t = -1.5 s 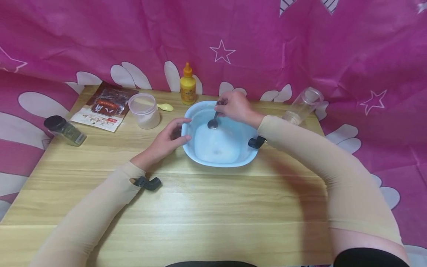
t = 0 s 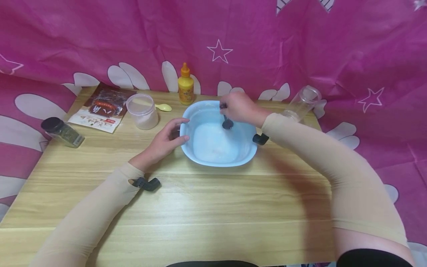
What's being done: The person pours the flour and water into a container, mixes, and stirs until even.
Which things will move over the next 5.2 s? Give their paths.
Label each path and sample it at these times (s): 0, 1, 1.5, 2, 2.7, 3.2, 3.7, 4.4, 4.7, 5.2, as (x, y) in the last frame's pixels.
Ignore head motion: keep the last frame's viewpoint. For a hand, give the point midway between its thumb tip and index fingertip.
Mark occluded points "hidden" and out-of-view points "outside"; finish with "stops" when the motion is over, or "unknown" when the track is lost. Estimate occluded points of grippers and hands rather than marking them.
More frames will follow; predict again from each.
small metal spoon: (225, 119) (220, 137) (215, 119) (221, 133) (207, 133) (224, 123) (205, 135) (210, 121) (202, 130) (227, 141)
right hand: (216, 111) (211, 125) (208, 113) (212, 122) (200, 125) (217, 113) (200, 126) (204, 111) (198, 120) (216, 130)

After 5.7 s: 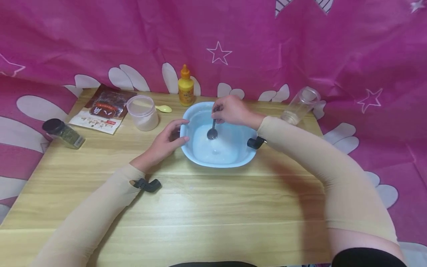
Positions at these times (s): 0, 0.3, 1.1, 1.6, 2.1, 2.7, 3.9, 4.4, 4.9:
small metal spoon: (213, 127) (221, 139) (216, 139) (221, 137) (223, 139) (226, 141) (221, 143) (226, 131) (199, 136)
right hand: (207, 117) (212, 127) (209, 125) (213, 123) (214, 124) (217, 127) (212, 129) (215, 121) (193, 124)

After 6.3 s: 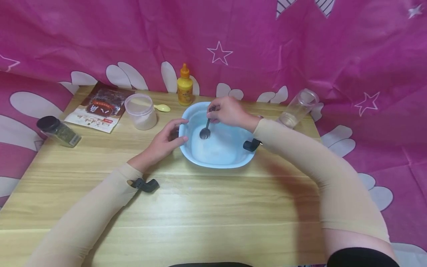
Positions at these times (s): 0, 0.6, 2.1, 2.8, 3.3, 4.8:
small metal spoon: (207, 128) (203, 134) (227, 130) (225, 134) (211, 132) (232, 131)
right hand: (202, 116) (199, 123) (219, 117) (217, 120) (207, 120) (222, 121)

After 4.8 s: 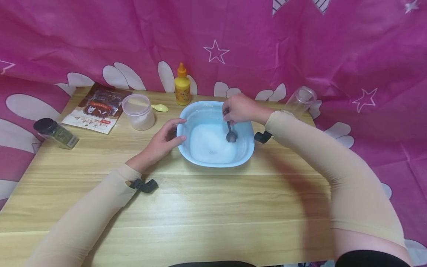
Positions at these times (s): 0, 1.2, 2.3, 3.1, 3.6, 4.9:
small metal spoon: (230, 130) (221, 125) (228, 132) (212, 120) (229, 134) (219, 120)
right hand: (219, 120) (210, 115) (216, 122) (203, 115) (216, 127) (209, 114)

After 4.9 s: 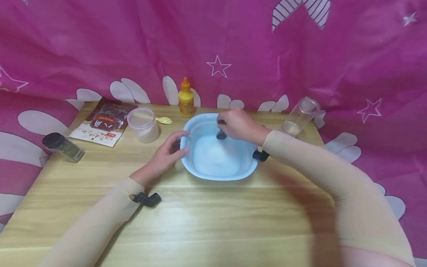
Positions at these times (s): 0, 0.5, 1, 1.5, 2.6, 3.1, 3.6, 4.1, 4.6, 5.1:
small metal spoon: (222, 131) (203, 143) (228, 142) (214, 145) (222, 133) (229, 148) (212, 146) (222, 132) (221, 151) (218, 129)
right hand: (212, 125) (200, 135) (220, 132) (209, 134) (215, 124) (218, 135) (207, 134) (215, 121) (212, 138) (211, 119)

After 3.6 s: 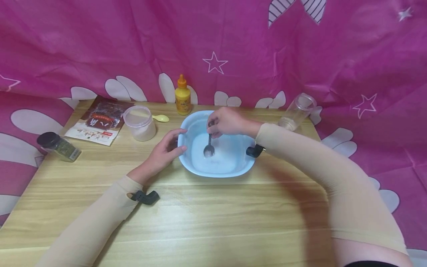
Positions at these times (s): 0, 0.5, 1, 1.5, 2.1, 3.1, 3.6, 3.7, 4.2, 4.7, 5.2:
small metal spoon: (209, 143) (219, 129) (218, 149) (215, 126) (202, 145) (209, 128) (225, 149) (220, 154) (204, 136) (222, 145) (209, 135)
right hand: (204, 131) (212, 118) (210, 135) (208, 116) (196, 136) (202, 123) (212, 141) (208, 145) (200, 126) (212, 133) (204, 123)

